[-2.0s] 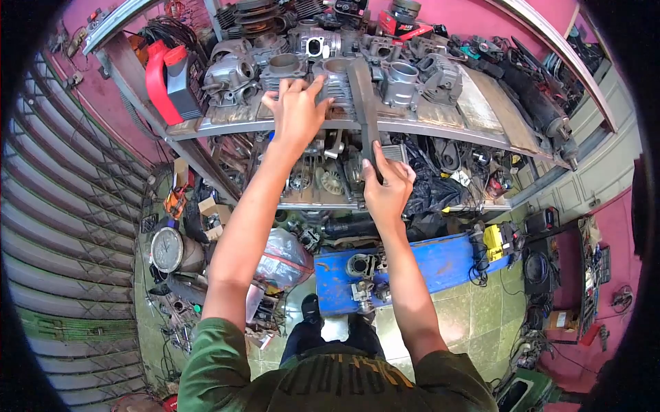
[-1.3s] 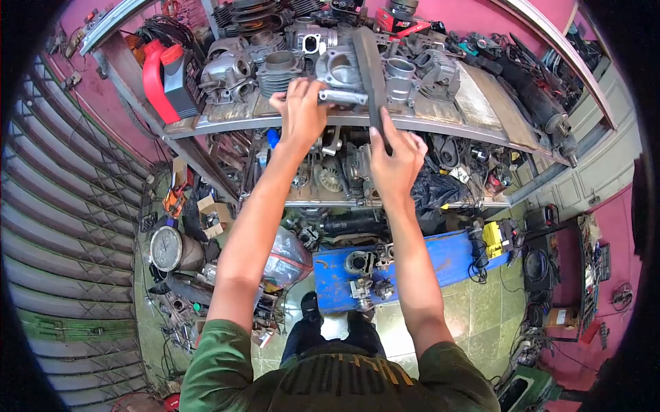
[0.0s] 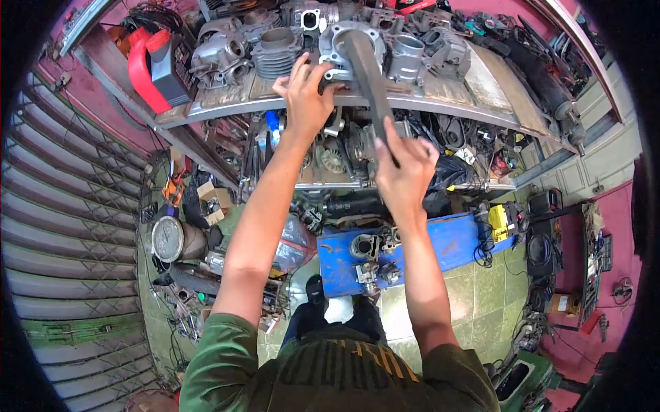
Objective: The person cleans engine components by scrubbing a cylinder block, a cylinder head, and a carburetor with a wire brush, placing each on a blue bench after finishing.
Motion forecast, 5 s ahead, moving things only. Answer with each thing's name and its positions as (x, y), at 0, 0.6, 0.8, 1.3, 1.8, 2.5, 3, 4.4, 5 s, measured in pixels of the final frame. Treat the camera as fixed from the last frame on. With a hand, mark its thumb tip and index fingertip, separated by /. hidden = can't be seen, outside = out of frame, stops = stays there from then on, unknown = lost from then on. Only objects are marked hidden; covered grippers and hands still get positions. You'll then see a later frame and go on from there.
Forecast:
wire brush: (373, 89) (367, 57) (373, 99) (375, 71) (392, 59) (384, 67) (380, 88) (411, 74) (382, 49)
left hand: (336, 84)/(330, 67) (337, 82)/(335, 65) (336, 84)/(333, 66) (338, 85)/(334, 68) (339, 85)/(334, 67) (340, 84)/(335, 66) (336, 70)/(319, 49) (344, 50)/(324, 17) (349, 79)/(331, 29)
right hand: (378, 144)/(385, 120) (372, 112)/(377, 84) (375, 153)/(382, 122) (377, 124)/(385, 97) (392, 110)/(397, 90) (387, 116)/(395, 92) (376, 143)/(383, 121) (412, 132)/(424, 110) (390, 107)/(395, 79)

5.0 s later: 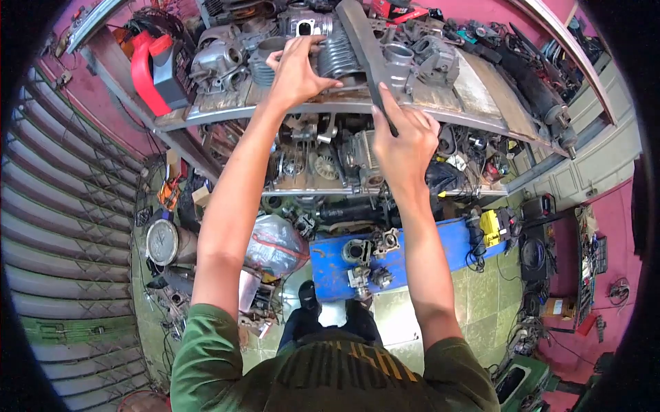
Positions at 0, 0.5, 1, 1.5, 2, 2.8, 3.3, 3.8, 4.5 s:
wire brush: (369, 58) (366, 85) (351, 102) (382, 112) (391, 95) (410, 80) (407, 110) (400, 99) (480, 92)
finned cylinder block: (338, 58) (352, 70) (353, 66) (352, 68) (352, 64) (357, 65) (354, 65) stops
left hand: (339, 86)/(323, 39) (350, 95)/(330, 57) (334, 90)/(328, 59) (347, 92)/(328, 57) (349, 93)/(326, 58) (348, 92)/(326, 56) (340, 89)/(319, 56) (340, 98)/(319, 65) (343, 96)/(321, 61)
right hand: (377, 112)/(381, 86) (372, 144)/(375, 115) (364, 165)/(364, 139) (385, 168)/(393, 142) (394, 156)/(403, 132) (411, 131)/(422, 111) (403, 153)/(412, 134) (402, 157)/(411, 134) (475, 114)/(479, 105)

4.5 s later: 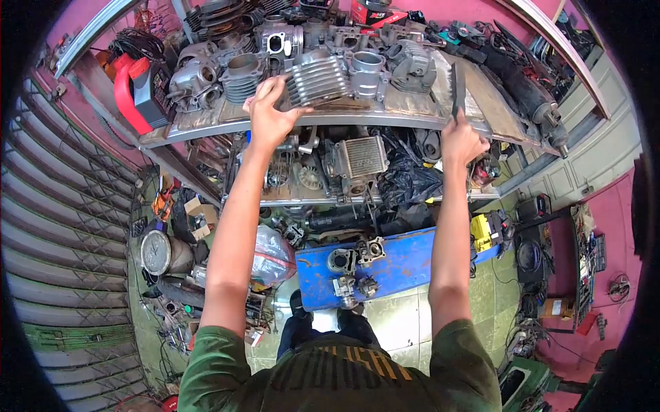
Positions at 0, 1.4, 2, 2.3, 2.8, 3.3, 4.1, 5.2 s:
finned cylinder block: (317, 80) (310, 77) (301, 86) (304, 87) (301, 76) (301, 73) (287, 78) (287, 78)
left hand: (309, 110)/(285, 76) (286, 97)/(286, 60) (283, 113)/(274, 73) (296, 112)/(286, 68) (292, 98)/(286, 61) (293, 96)/(287, 59) (358, 78)/(361, 60) (348, 79)/(358, 63)
right hand: (453, 117)/(457, 108) (330, 97)/(329, 56) (316, 116)/(316, 75) (315, 114)/(314, 71) (308, 96)/(307, 61) (309, 91)/(307, 59) (375, 87)/(378, 56) (374, 82)/(364, 63)

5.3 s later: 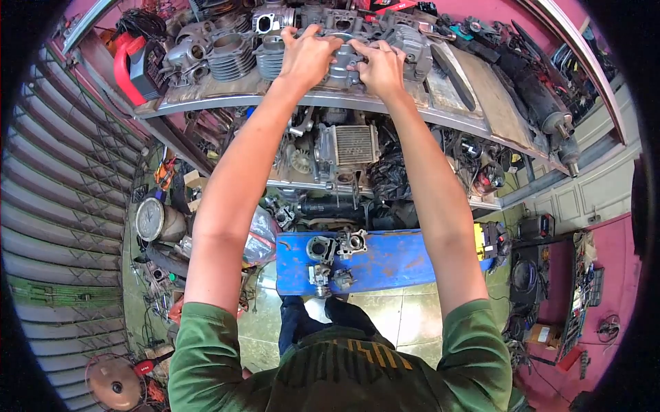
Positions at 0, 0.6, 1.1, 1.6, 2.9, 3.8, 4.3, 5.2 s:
grey cylinder head: (411, 50) (411, 50) (411, 50) (402, 54) (399, 41) (398, 45) (405, 53) (405, 53)
left hand: (329, 57)/(341, 42) (326, 63)/(336, 40) (328, 62)/(335, 40) (376, 55)/(376, 40) (390, 54)/(395, 32) (389, 54)/(393, 35) (413, 75)/(424, 62) (334, 281)/(329, 268)
right hand: (358, 63)/(349, 42) (356, 62)/(347, 39) (356, 64)/(348, 39) (409, 66)/(415, 42) (409, 58)/(408, 38) (406, 58)/(405, 37) (421, 83)/(418, 65) (340, 279)/(338, 266)

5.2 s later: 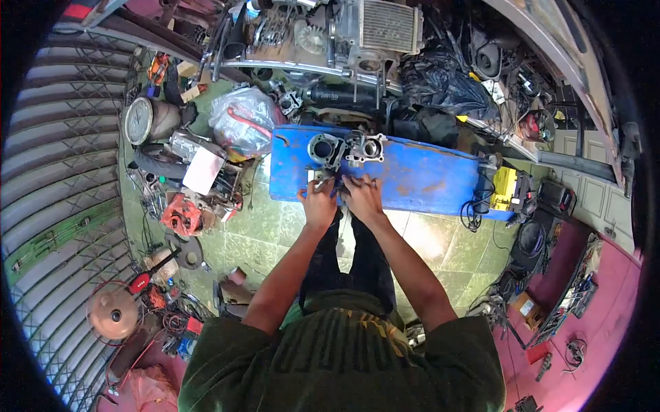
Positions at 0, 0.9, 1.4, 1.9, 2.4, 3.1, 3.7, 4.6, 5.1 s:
small brass-coloured metal fitting: hidden (323, 179) (402, 175) (414, 174) stops
silver carburetor: (355, 147) (355, 147) (355, 147) (355, 147) (369, 147) (383, 147) (542, 11) outside outside
left hand: (336, 195)/(333, 178) (317, 186)/(314, 173) (393, 191)/(399, 174) (401, 189)/(407, 172) (365, 148)/(369, 133) (375, 145)/(377, 133) unknown
right hand: (344, 194)/(344, 177) (321, 184)/(321, 171) (399, 186)/(408, 174) (410, 184)/(417, 177) (374, 161)/(381, 144) (391, 165)/(401, 148) (551, 44)/(580, 33) (560, 16)/(567, 13) unknown

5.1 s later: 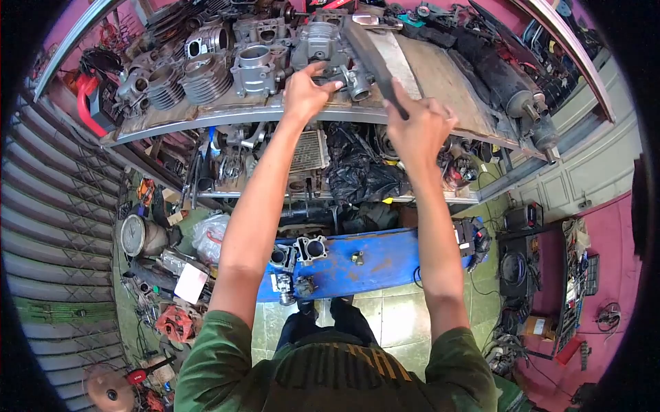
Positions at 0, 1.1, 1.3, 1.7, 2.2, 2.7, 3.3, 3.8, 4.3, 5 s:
wire brush: (376, 68) (380, 122) (384, 112) (379, 106) (391, 118) (388, 88) (400, 133) (387, 106) (377, 83) (372, 114)
left hand: (340, 84)/(322, 64) (353, 99)/(348, 75) (353, 95)/(341, 71) (344, 89)/(329, 71) (345, 97)/(334, 77) (347, 93)/(337, 73) (346, 92)/(338, 70) (348, 84)/(337, 66) (346, 92)/(346, 81) (334, 92)/(336, 82)
right hand: (389, 105)/(393, 84) (382, 170)/(390, 151) (386, 160)/(393, 142) (376, 155)/(384, 136) (386, 163)/(396, 145) (389, 138)/(399, 119) (397, 176)/(408, 161) (387, 151)/(395, 135) (384, 128)/(389, 110) (372, 160)/(379, 143)

